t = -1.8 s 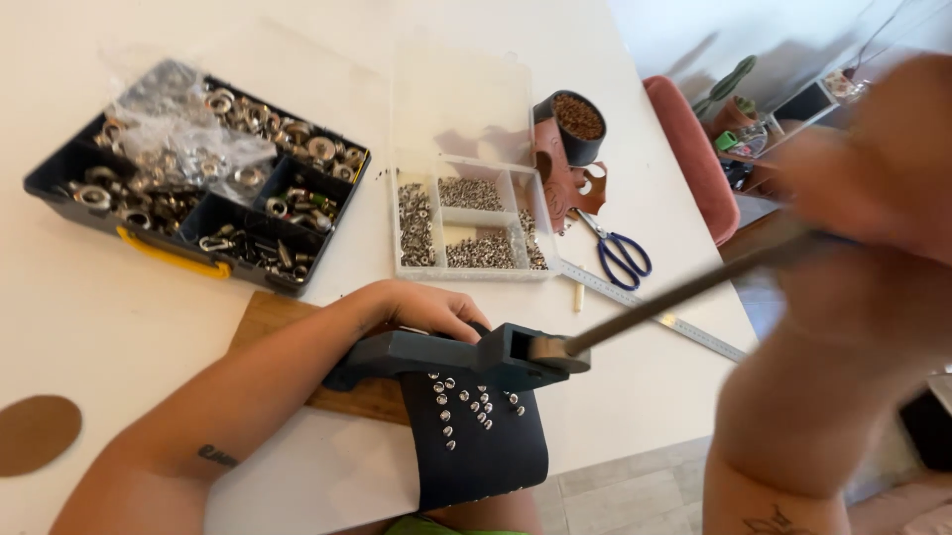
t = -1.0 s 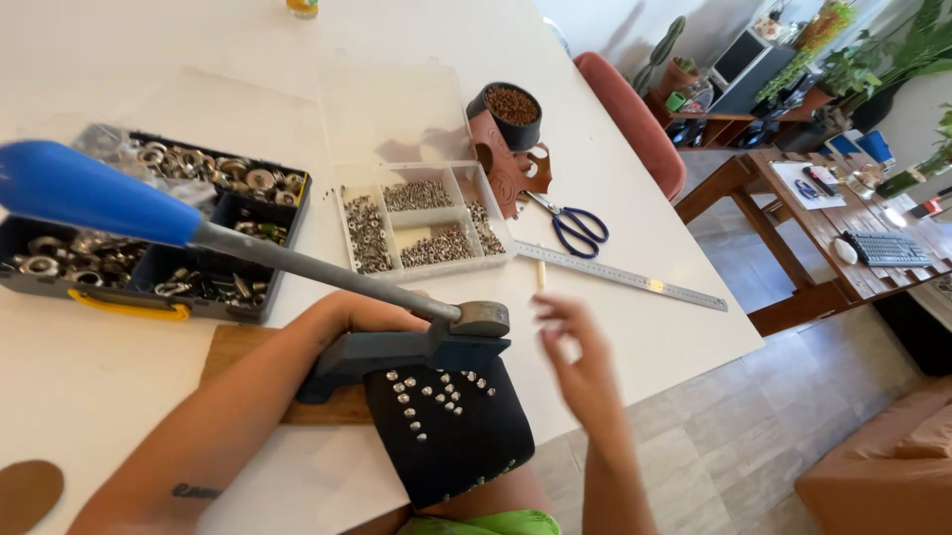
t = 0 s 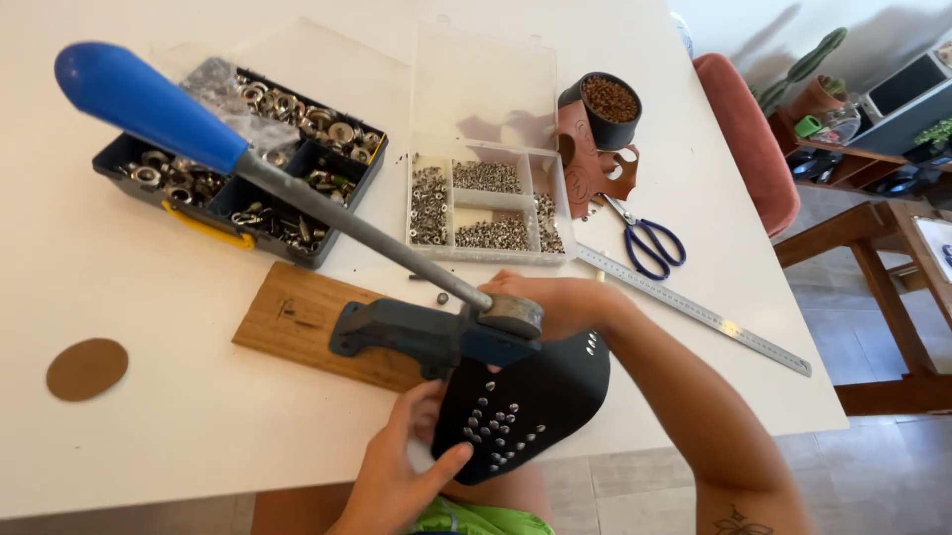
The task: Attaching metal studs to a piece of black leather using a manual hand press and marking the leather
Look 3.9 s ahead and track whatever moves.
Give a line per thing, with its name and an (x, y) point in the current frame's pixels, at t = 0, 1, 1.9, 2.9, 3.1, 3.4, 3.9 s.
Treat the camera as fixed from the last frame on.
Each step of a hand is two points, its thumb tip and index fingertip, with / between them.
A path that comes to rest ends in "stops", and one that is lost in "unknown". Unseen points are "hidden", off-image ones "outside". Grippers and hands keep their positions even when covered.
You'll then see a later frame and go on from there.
black studded leather piece: (528, 394) (573, 344) (499, 298) (478, 291) (482, 294) (482, 294) (501, 303)
left hand: (463, 444)/(442, 387) (395, 448)/(407, 429) (353, 302)/(420, 326) (446, 329)/(446, 332) (457, 287)/(426, 273) (462, 318)/(471, 320) (469, 332)/(491, 310)
right hand: (493, 360)/(488, 340) (588, 342)/(601, 308) (499, 421)/(497, 369) (504, 406)/(483, 370) (489, 415)/(476, 366) (445, 412)/(472, 362) (542, 366)/(525, 364)

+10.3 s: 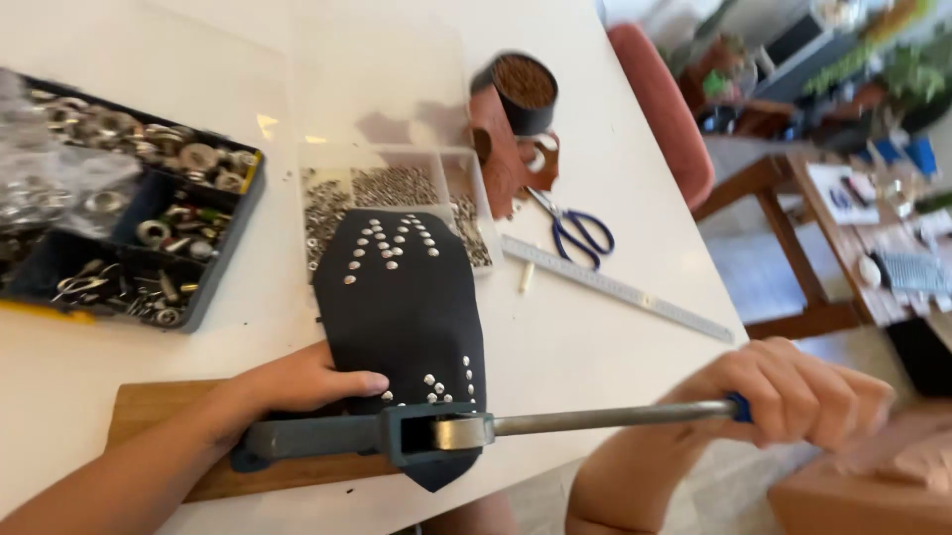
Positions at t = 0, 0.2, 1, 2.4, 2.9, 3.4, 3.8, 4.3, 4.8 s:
black studded leather piece: (402, 334) (411, 332) (411, 335) (415, 324) (412, 335) (406, 332) (418, 333) (438, 448) (371, 378)
blue-handled hand press on wooden base: (350, 435) (352, 430) outside outside (352, 463) (347, 427) (333, 527) outside (312, 447)
left hand: (379, 388)/(391, 358) (381, 395)/(395, 372) (379, 383)/(400, 338) (383, 375)/(397, 341) (384, 376)/(395, 353) (377, 384)/(384, 343) (382, 374)/(392, 322) (408, 389)/(431, 316) (316, 404)/(332, 395)
right hand: (859, 399)/(817, 447) (818, 447)/(803, 467) unknown

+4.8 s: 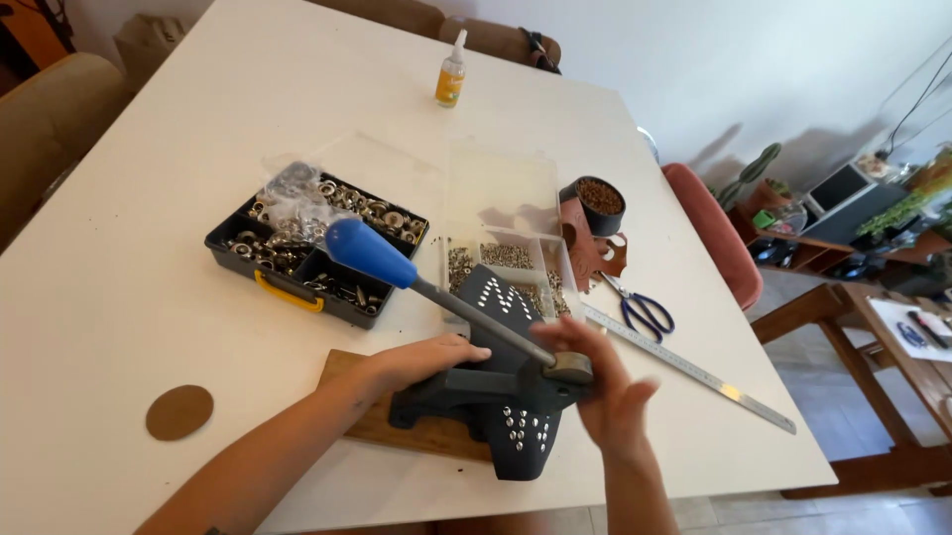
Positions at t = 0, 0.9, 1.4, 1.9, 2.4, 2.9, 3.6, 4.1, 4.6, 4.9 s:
black studded leather piece: (509, 357) (631, 410) (666, 393) (599, 408) (519, 426) (514, 423) (518, 421) (518, 421) (512, 430) (514, 434)
blue-handled hand press on wooden base: (473, 389) (467, 395) (355, 396) (318, 340) (316, 332) stops
left hand: (489, 352)/(482, 365) (452, 375)/(441, 393) (327, 379)/(335, 372) (268, 311)/(289, 332) (310, 340)/(261, 320) (539, 505)/(534, 456) (537, 488)/(531, 453) (460, 464)/(423, 422) (437, 454)/(398, 420) (457, 446)/(424, 403)
right hand: (630, 379)/(568, 322) (668, 422)/(655, 407) (721, 414)/(692, 378) unknown

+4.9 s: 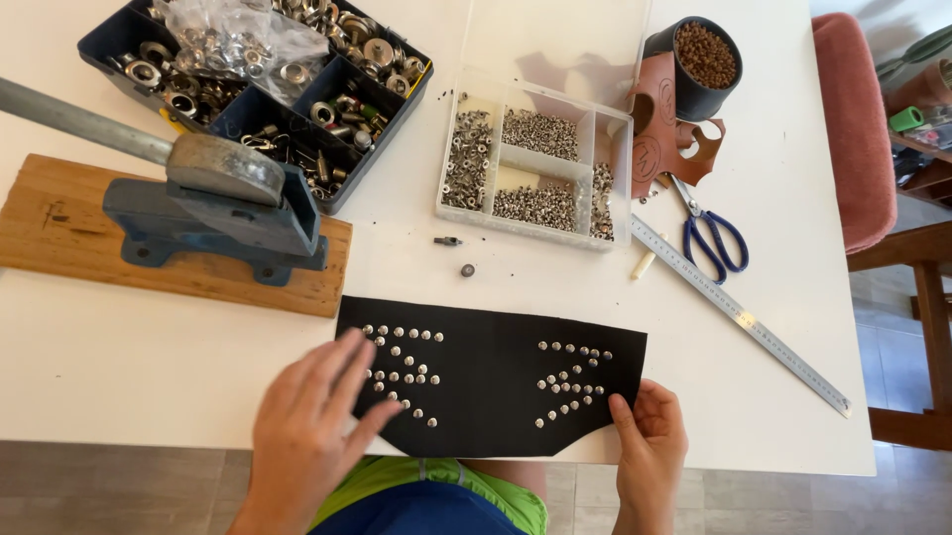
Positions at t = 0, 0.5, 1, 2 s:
left hand: (401, 399)/(363, 341) (442, 432)/(418, 366) (450, 434)/(423, 371) (442, 424)/(421, 369)
right hand: (616, 399)/(636, 382) (614, 400)/(634, 381) (613, 400)/(633, 381) (572, 397)/(581, 366)

